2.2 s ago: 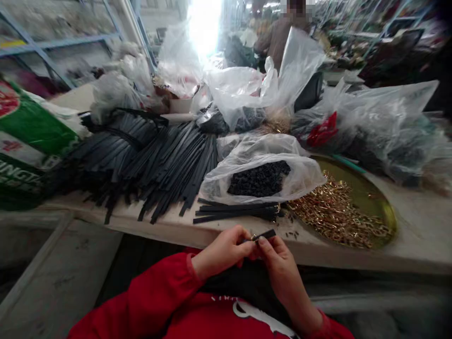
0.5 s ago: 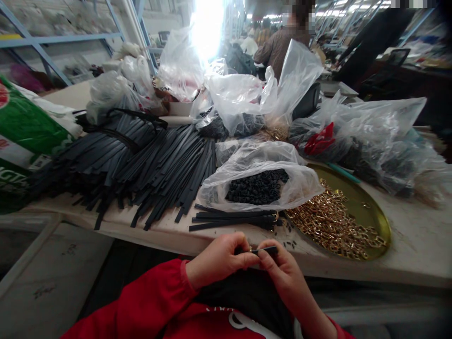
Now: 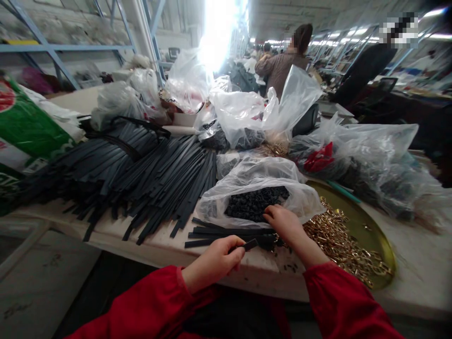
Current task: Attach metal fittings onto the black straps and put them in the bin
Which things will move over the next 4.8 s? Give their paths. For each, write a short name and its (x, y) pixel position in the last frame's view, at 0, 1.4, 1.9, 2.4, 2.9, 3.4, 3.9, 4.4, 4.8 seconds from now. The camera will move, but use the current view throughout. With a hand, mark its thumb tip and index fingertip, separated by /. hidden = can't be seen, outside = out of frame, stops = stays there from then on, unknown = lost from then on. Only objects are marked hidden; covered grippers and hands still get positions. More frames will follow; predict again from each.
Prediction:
black strap: (246, 247) outside (247, 337) outside (271, 313) (274, 327) outside (251, 312) (243, 327)
gold metal clasp: hidden hidden hidden hidden hidden hidden hidden (247, 273) (251, 286)
small black keeper loop: hidden (260, 254) (257, 256) (258, 273) (258, 272) (258, 267) (258, 273) (256, 275) (248, 297)
left hand: (243, 250)/(247, 253) (248, 263)/(246, 271) (243, 265)/(240, 273) (245, 280)/(244, 289) (251, 279)/(248, 289) (254, 270)/(253, 282) (247, 284)/(251, 266) (246, 274)/(242, 262) (247, 287)/(242, 281)
right hand: (267, 211)/(267, 215) (254, 258)/(262, 255) (258, 261)/(259, 258) (260, 275)/(263, 273) (262, 268)/(256, 264) (263, 269)/(257, 263) (257, 274)/(253, 275) (268, 273)/(253, 271) (253, 291)/(256, 296)

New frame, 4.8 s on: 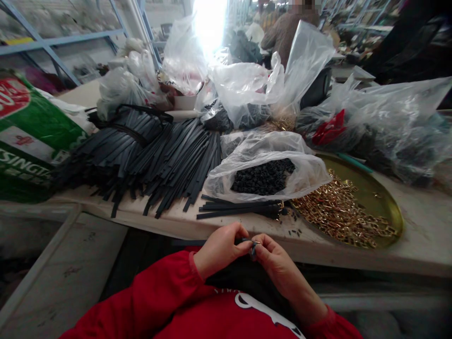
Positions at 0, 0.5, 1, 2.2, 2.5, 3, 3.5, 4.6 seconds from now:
black strap: (240, 241) (250, 255) (255, 269) (249, 222) (246, 209) (236, 207) stops
gold metal clasp: (255, 244) (264, 255) (274, 267) (286, 228) (285, 214) hidden hidden (278, 213)
small black keeper loop: (253, 251) (255, 254) (257, 268) (271, 227) hidden hidden hidden hidden
black strap: hidden hidden hidden hidden hidden hidden (216, 176) (243, 215)
left hand: (252, 244)/(247, 241) (255, 259)/(256, 250) (257, 270)/(260, 262) (260, 228)/(258, 225) (243, 214)/(246, 209) (203, 179)/(200, 177) (218, 182)/(217, 184) (205, 201)/(206, 203)
right hand: (256, 246)/(260, 251) (258, 248)/(260, 250) (261, 266)/(260, 271) (276, 222)/(273, 215) (274, 214)/(286, 207) (274, 228)/(277, 217) (260, 199)/(260, 198) (301, 220)/(299, 219)

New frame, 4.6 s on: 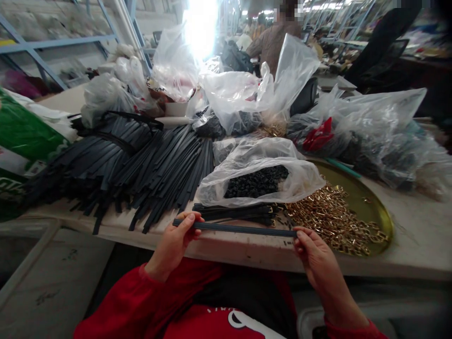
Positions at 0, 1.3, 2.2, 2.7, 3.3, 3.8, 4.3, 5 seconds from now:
black strap: (237, 229) (250, 255) (211, 242) (212, 245) (233, 241) (237, 232) (242, 240) (246, 250)
small black keeper loop: hidden hidden hidden (262, 187) (260, 224) (256, 225) (248, 239) (261, 244)
left hand: (196, 216)/(197, 217) (211, 250)/(214, 241) (231, 208)/(246, 213) (230, 212)/(245, 216) (238, 237)/(245, 236) (238, 231)/(238, 238) (243, 240)/(241, 248) (246, 252)/(242, 267)
right hand: (296, 232)/(294, 230) (306, 252)/(305, 247) (252, 192)/(253, 191) (261, 190)/(260, 186) (259, 225)/(258, 217) (257, 227)/(255, 220) (249, 240)/(248, 233) (259, 247)/(259, 242)

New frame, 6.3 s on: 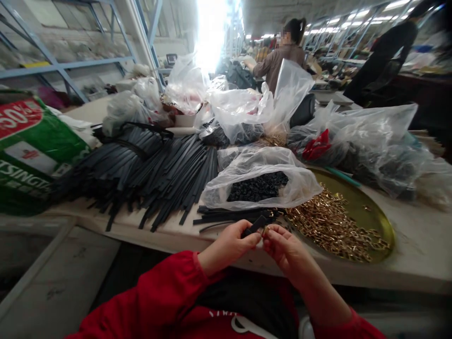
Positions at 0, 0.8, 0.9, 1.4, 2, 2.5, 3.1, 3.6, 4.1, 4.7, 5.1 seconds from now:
black strap: (249, 231) (236, 232) (239, 235) (246, 241) (245, 247) (249, 247) (253, 252) (255, 242) (245, 219) (239, 220) (241, 235)
gold metal clasp: (264, 231) (247, 242) (247, 243) (252, 237) (255, 239) (245, 249) (247, 248) (246, 241) hidden hidden hidden
small black keeper loop: hidden hidden hidden hidden hidden hidden hidden hidden hidden (254, 217) (252, 232)
left hand: (260, 236)/(256, 238) (246, 238)/(244, 242) (246, 242)/(244, 246) (246, 245)/(245, 255) (245, 252)/(244, 264) (246, 253)/(243, 257) (248, 254)/(241, 259) (253, 246)/(239, 250) (244, 222)/(246, 227) (245, 221)/(244, 228) (242, 237)/(243, 246)
right hand: (268, 232)/(267, 231) (250, 247)/(248, 251) (249, 249)/(250, 243) (255, 237)/(257, 234) (255, 241)/(257, 242) (251, 245)/(251, 254) (250, 256)/(251, 257) (248, 246)/(250, 246) (267, 191)/(266, 192) (256, 220)/(257, 220) (253, 233)/(255, 238)

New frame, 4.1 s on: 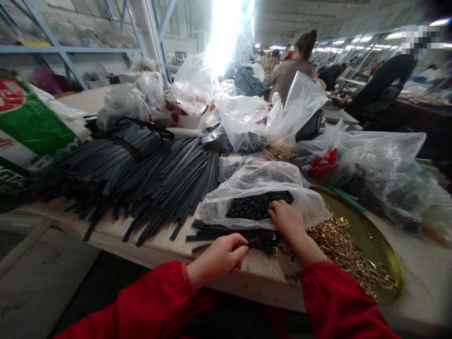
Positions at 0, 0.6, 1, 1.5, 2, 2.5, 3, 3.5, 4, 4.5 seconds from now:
black strap: (249, 245) (243, 248) (243, 267) (243, 269) (241, 277) (235, 292) (245, 298) (245, 315) (243, 308) (243, 317)
gold metal clasp: hidden hidden hidden hidden (249, 279) (254, 299) (263, 307) (271, 315) (268, 318) (267, 329)
small black keeper loop: hidden (261, 246) (256, 265) (255, 266) (255, 292) (246, 318) (250, 301) (249, 318) (247, 309) (246, 317)
left hand: (248, 249)/(249, 254) (250, 250)/(247, 257) (245, 270)/(245, 280) (247, 281)/(254, 273) (246, 282)/(239, 275) (248, 300)/(245, 292) (250, 310)/(257, 303) (249, 323)/(255, 317) (249, 321)/(234, 333) (247, 329)/outside
right hand: (272, 209)/(271, 210) (262, 251)/(263, 248) (259, 268)/(260, 271) (258, 267)/(254, 261) (257, 286)/(250, 276) (255, 309)/(260, 308) (253, 294)/(255, 298) (255, 315)/(254, 320) (251, 305)/(250, 308) (252, 321)/(250, 326)

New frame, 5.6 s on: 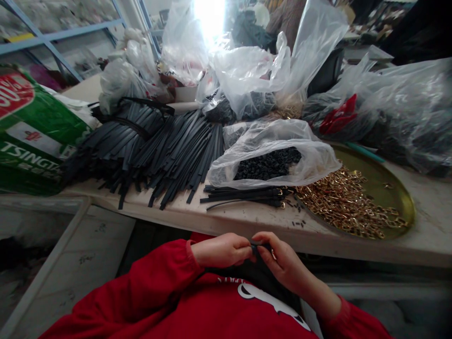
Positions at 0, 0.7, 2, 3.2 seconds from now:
right hand: (260, 249)/(253, 242) (263, 253)/(254, 245) (262, 256)/(263, 258) (261, 249)/(254, 244)

